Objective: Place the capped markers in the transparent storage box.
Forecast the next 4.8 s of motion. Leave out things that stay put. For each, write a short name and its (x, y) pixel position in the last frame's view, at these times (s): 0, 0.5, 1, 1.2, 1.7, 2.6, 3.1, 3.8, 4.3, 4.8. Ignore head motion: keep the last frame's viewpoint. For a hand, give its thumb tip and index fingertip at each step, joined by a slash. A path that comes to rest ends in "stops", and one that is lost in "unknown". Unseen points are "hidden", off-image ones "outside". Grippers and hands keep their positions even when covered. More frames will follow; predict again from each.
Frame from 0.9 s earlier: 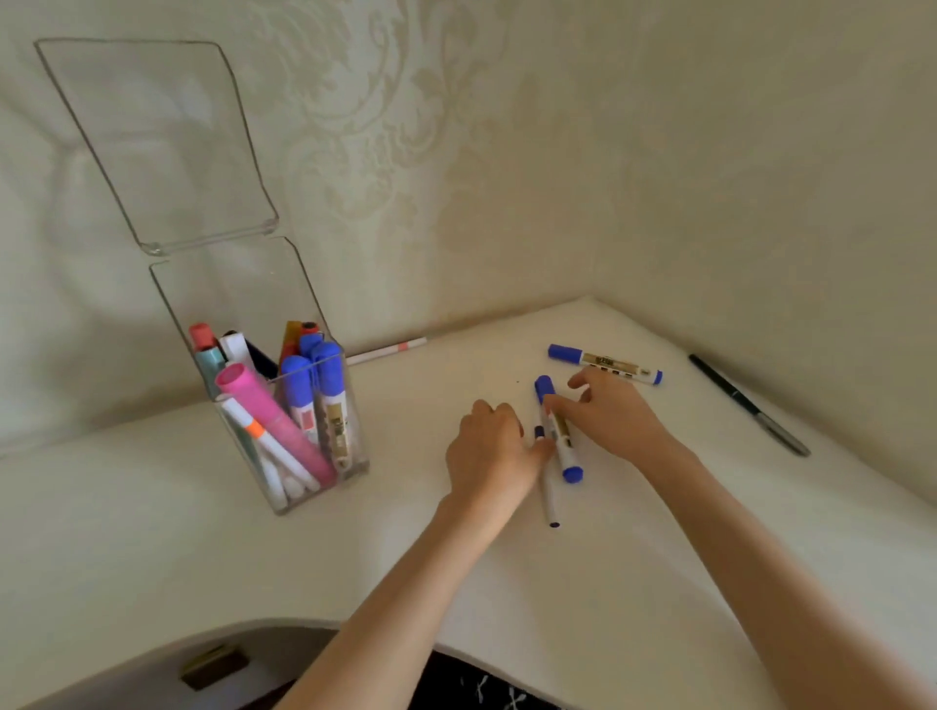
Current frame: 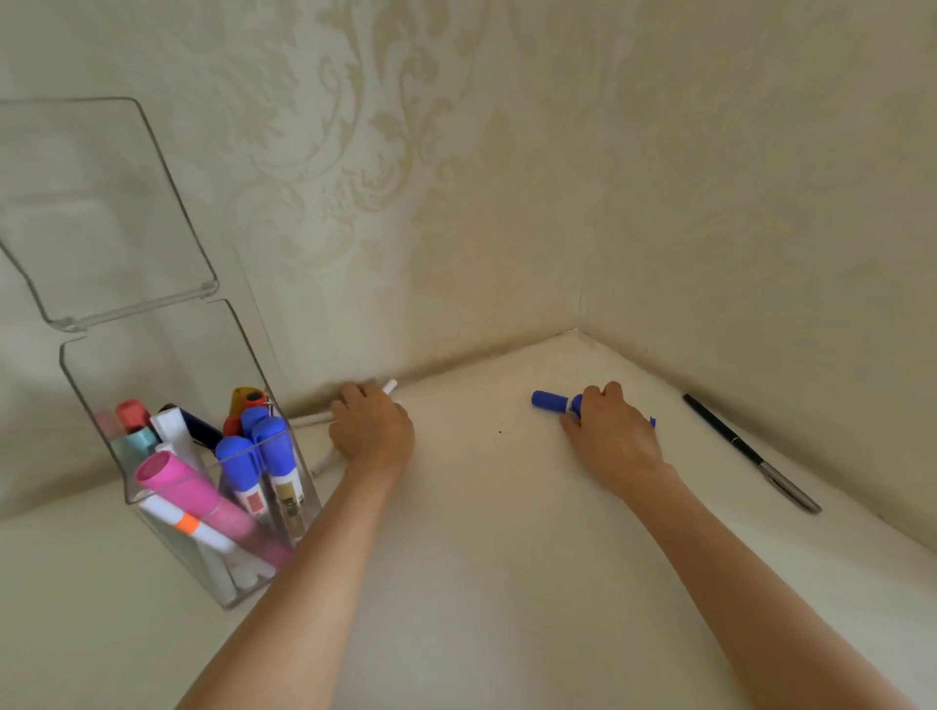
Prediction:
blue-capped whiteboard marker: (580, 407) (540, 382) (364, 402) (328, 418) (331, 436) (191, 417) (150, 340) (180, 468) hidden hidden
blue-capped whiteboard marker: (586, 408) (512, 354) (324, 319) (285, 332) (290, 352) (112, 341) (160, 438) (152, 457) hidden hidden
thin white marker with blue band: (453, 440) (410, 379) outside (82, 369) hidden hidden hidden hidden hidden hidden
thin white marker with orange band: (337, 411) (413, 365) (54, 345) (114, 408) hidden hidden hidden hidden hidden hidden
black pen with silver cap: (751, 454) (751, 454) (751, 454) (751, 454) (751, 454) (751, 454) (751, 454) (751, 454) (751, 454) (673, 443)
left hand: (392, 404)/(368, 387) (417, 369)/(416, 376) (36, 249)/(27, 234) (128, 325)/(114, 279) (190, 390)/(176, 362) (112, 288)/(59, 196) (169, 431)/(163, 418) (177, 491)/(132, 432) (521, 479)/(523, 458) (531, 497)/(530, 474)
right hand: (572, 408)/(589, 409) (516, 364)/(538, 378) (332, 304)/(348, 327) (292, 316)/(309, 340) (293, 339)/(308, 360) (110, 317)/(151, 341) (193, 267)/(201, 240) (187, 422)/(178, 408) (635, 446)/(620, 427) (679, 438)/(668, 424)

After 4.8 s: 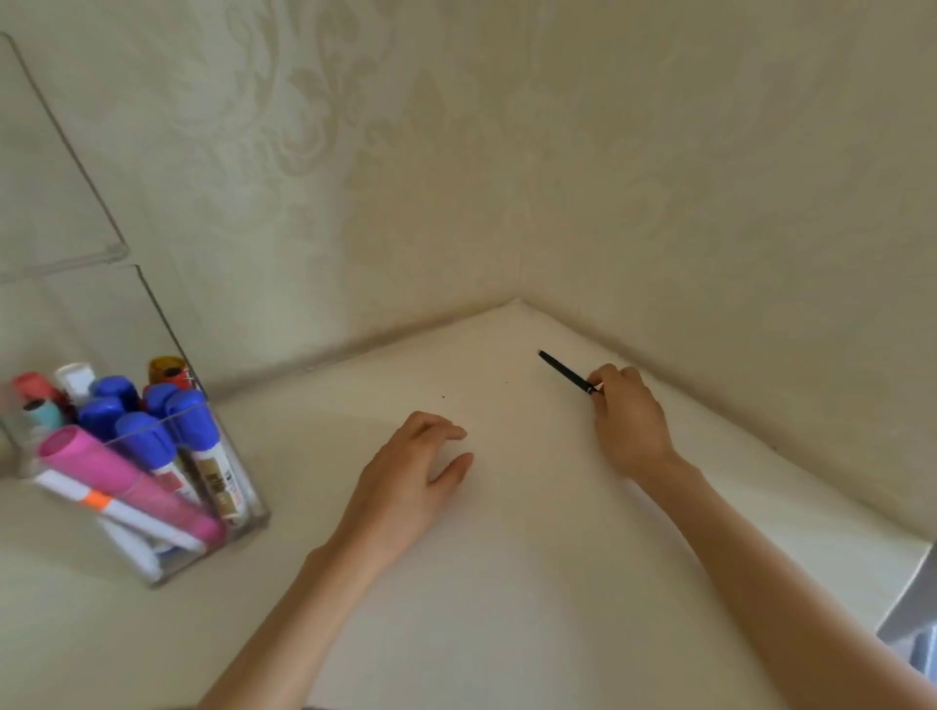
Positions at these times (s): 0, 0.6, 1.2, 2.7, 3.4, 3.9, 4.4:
black pen with silver cap: (589, 386) (359, 470) (370, 475) (373, 488) (268, 468) outside outside
left hand: (468, 452)/(467, 432) (388, 468)/(383, 424) (406, 445)/(412, 443) (416, 458)/(423, 452) (390, 418)/(379, 371) (138, 475)/outside (124, 476)/outside
right hand: (605, 392)/(596, 381) (429, 440)/(407, 439) (482, 464)/(485, 460) (466, 454)/(457, 451) (421, 366)/(408, 379) (155, 248)/(178, 186) (110, 393)/(142, 424)

